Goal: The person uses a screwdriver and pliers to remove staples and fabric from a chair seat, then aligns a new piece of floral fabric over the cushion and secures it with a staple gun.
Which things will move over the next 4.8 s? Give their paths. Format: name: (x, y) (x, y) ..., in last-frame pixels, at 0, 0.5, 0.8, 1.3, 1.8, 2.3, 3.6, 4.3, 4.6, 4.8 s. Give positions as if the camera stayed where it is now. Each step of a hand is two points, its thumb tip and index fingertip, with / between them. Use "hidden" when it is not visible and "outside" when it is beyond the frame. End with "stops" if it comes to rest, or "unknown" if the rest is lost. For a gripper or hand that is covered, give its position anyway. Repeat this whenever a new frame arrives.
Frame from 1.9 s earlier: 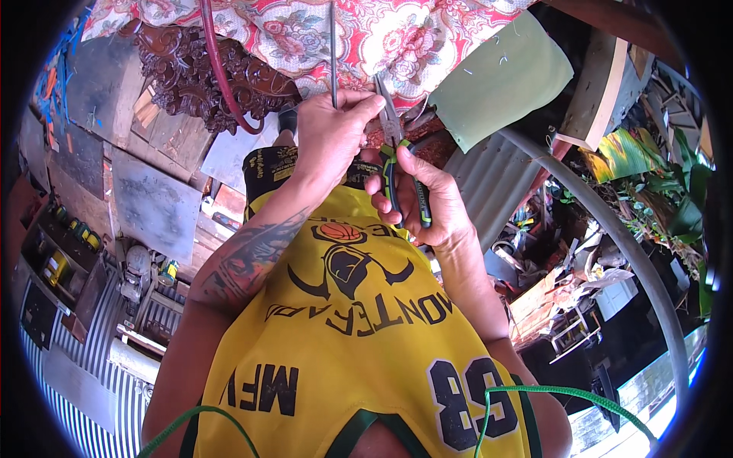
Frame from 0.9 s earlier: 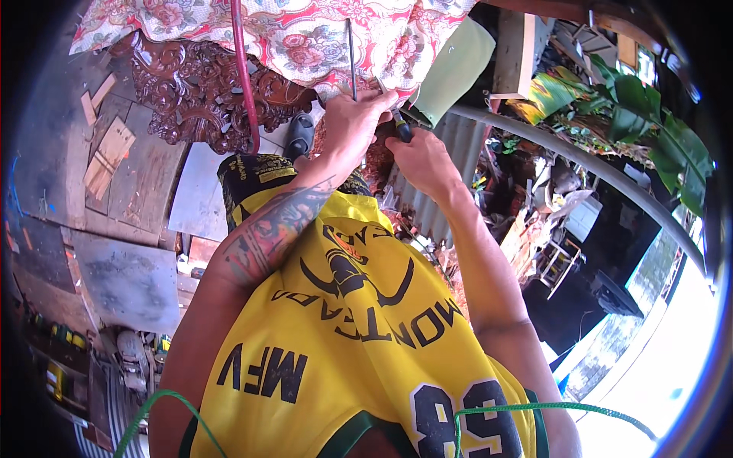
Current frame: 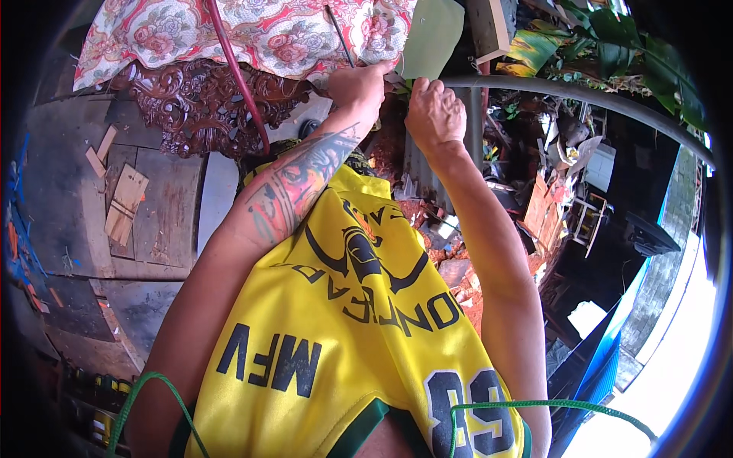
green and black pliers: (404, 86) (406, 89) (404, 91) (397, 94) (409, 104) (431, 13) stops
yellow-handled screwdriver: (347, 55) (336, 55) (333, 62) (337, 65) (345, 68) (305, 102) (369, 90) (315, 57) (301, 60) (309, 54)
pink floral fabric: (275, 32) (286, 32) (298, 36) (302, 40) (297, 32) (325, 28) (325, 35) (319, 28) (316, 25) (327, 22)
left hand: (390, 63)/(382, 71) (376, 63)/(372, 75) (375, 65)/(373, 73) (376, 67)/(372, 79) (379, 66)/(375, 81) (343, 97)/(334, 103) (357, 98)/(357, 71) (331, 68)/(323, 73) (318, 59)/(314, 63) (325, 65)/(323, 68)
right hand: (421, 98)/(426, 94) (409, 101)/(401, 93) (404, 91)/(400, 110) (388, 111)/(394, 124) (406, 119)/(408, 126) (417, 25)/(438, 13) (380, 65)/(387, 81) (381, 55)/(367, 60) (380, 70)/(367, 61) (387, 59)/(377, 41)

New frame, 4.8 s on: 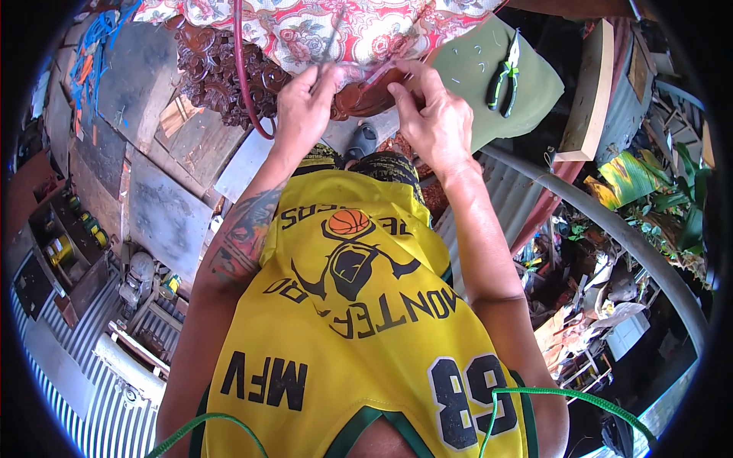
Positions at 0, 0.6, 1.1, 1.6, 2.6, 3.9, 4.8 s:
yellow-handled screwdriver: (325, 57) (374, 107) (383, 124) (399, 134) hidden (375, 122) outside
pink floral fabric: (349, 27) (362, 39) (369, 38) (364, 25) (331, 17) (335, 2) outside
left hand: (335, 73)/(339, 77) (362, 121)/(369, 83) (369, 129)/(372, 84) (363, 127)/(368, 88) (373, 138)/(376, 89) (362, 124)/(359, 83) outside
right hand: (398, 91)/(398, 66) (401, 112)/(389, 104) (442, 119)/(428, 109) (443, 36)/(431, 28) outside (447, 198)/(447, 190) (440, 166)/(446, 150)

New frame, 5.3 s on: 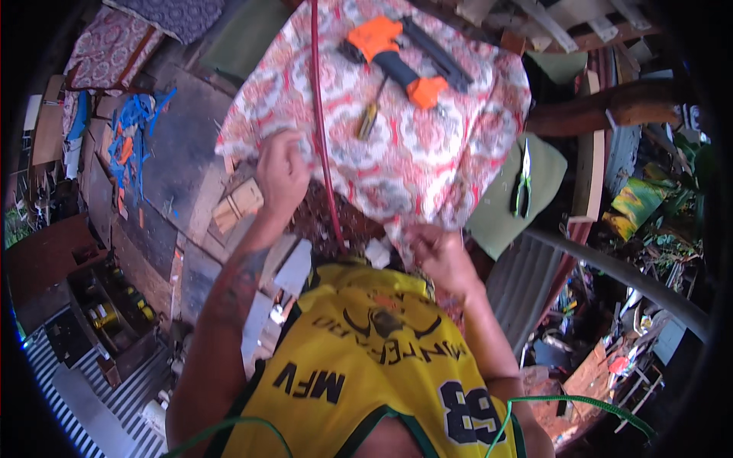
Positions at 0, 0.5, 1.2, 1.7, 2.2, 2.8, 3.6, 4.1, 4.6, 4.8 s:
pink floral fabric: (378, 126) (346, 152) stops
orange pneumatic staple gun: (399, 60) (399, 60) (399, 60) (396, 54) (440, 61) (473, 156) (524, 230) (547, 258) (506, 222) (495, 227)
red air hose: (320, 126) (315, 111) (317, 125) (358, 226) (374, 247) (427, 289) (444, 324) (466, 335) (461, 330) (458, 345)
left hand: (294, 138)/(296, 133) (310, 78)/(327, 83) (324, 50)/(340, 50) (355, 169)/(372, 158) (370, 193)/(390, 181) (417, 257)/(423, 231) (426, 289)/(429, 263) (439, 300)/(443, 270) (427, 293)/(432, 284) (425, 294)/(433, 287)
right hand: (408, 240)/(407, 233) (324, 58)/(335, 60) (321, 173)/(315, 162) (380, 71)/(402, 48) (434, 73)/(432, 71) (473, 145)/(462, 143) (547, 235)/(524, 190) (563, 257)/(542, 259) (519, 229)/(499, 191) (497, 240)/(478, 202)

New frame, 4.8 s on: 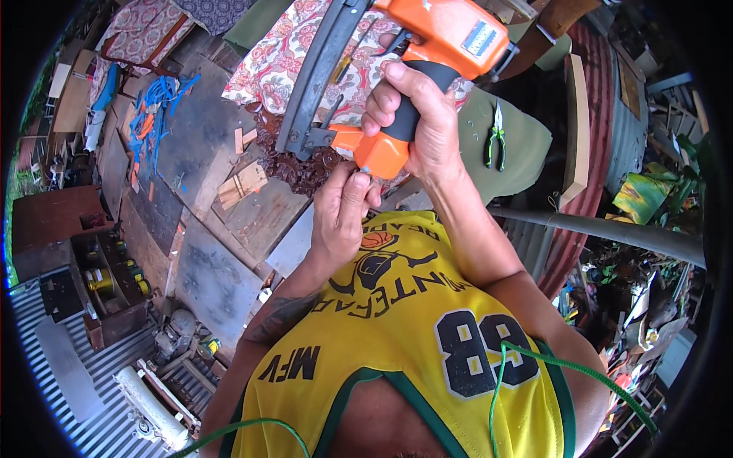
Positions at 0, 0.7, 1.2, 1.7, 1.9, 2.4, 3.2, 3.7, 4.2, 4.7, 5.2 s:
pink floral fabric: (298, 63) (298, 63) (364, 114) (358, 111) (330, 105) (311, 99) (318, 95) (327, 104) (331, 110) (336, 117) (329, 113)
orange pneumatic staple gun: (401, 71) (511, 136) (481, 213) (467, 215) (442, 194) (414, 169) (406, 163) (400, 161) (384, 151) stops
red air hose: (365, 175) (432, 238) (431, 239) (423, 240) (420, 240) (389, 238) (388, 228) (382, 229) (374, 219) (377, 230) (378, 230)
left hand: (359, 170)/(376, 177) (408, 212)/(403, 184) (378, 155)/(383, 165) (395, 190)/(399, 165) (397, 194)/(404, 174) (399, 190)/(401, 169) (402, 192)/(405, 174) (402, 197)/(405, 182) (404, 201)/(406, 190) stops
right hand: (392, 66)/(379, 50) (533, 176)/(528, 163) (479, 269)/(478, 240) (455, 265)/(463, 252) (439, 254)/(444, 233) (414, 221)/(425, 213) (406, 214)/(417, 203) (404, 212)/(411, 195) (394, 194)/(403, 183) (401, 196)/(413, 187) (401, 195)/(411, 183)

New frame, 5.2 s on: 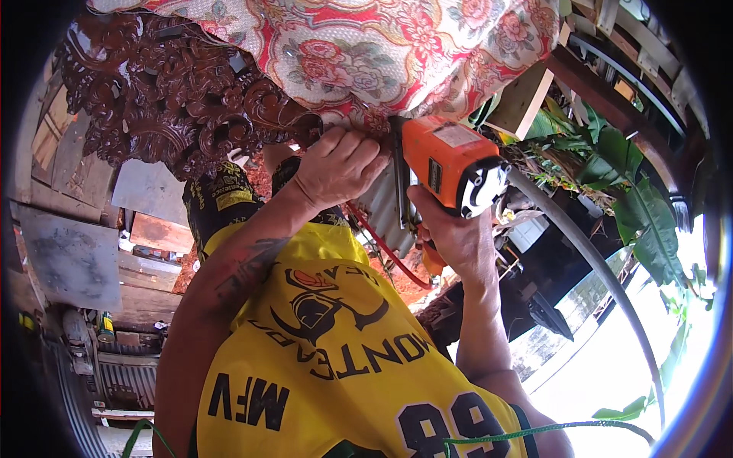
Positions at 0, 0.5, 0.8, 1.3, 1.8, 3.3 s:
pink floral fabric: (378, 55) (372, 48) (378, 49) (378, 44) (367, 51) outside
orange pneumatic staple gun: (447, 172) (471, 218) (465, 209) (461, 190) (460, 198) (396, 255)
red air hose: (386, 250) hidden hidden hidden hidden (357, 218)
left hand: (375, 158)/(380, 151) (376, 154)/(396, 129) (386, 149)/(389, 119) (378, 148)/(385, 113) (340, 155)/(375, 120) (346, 143)/(366, 109)
right hand: (415, 197)/(421, 170) (442, 237)/(446, 224) (442, 229)/(448, 215) (442, 213)/(447, 196) (436, 223)/(445, 206) (365, 281)/(379, 264)

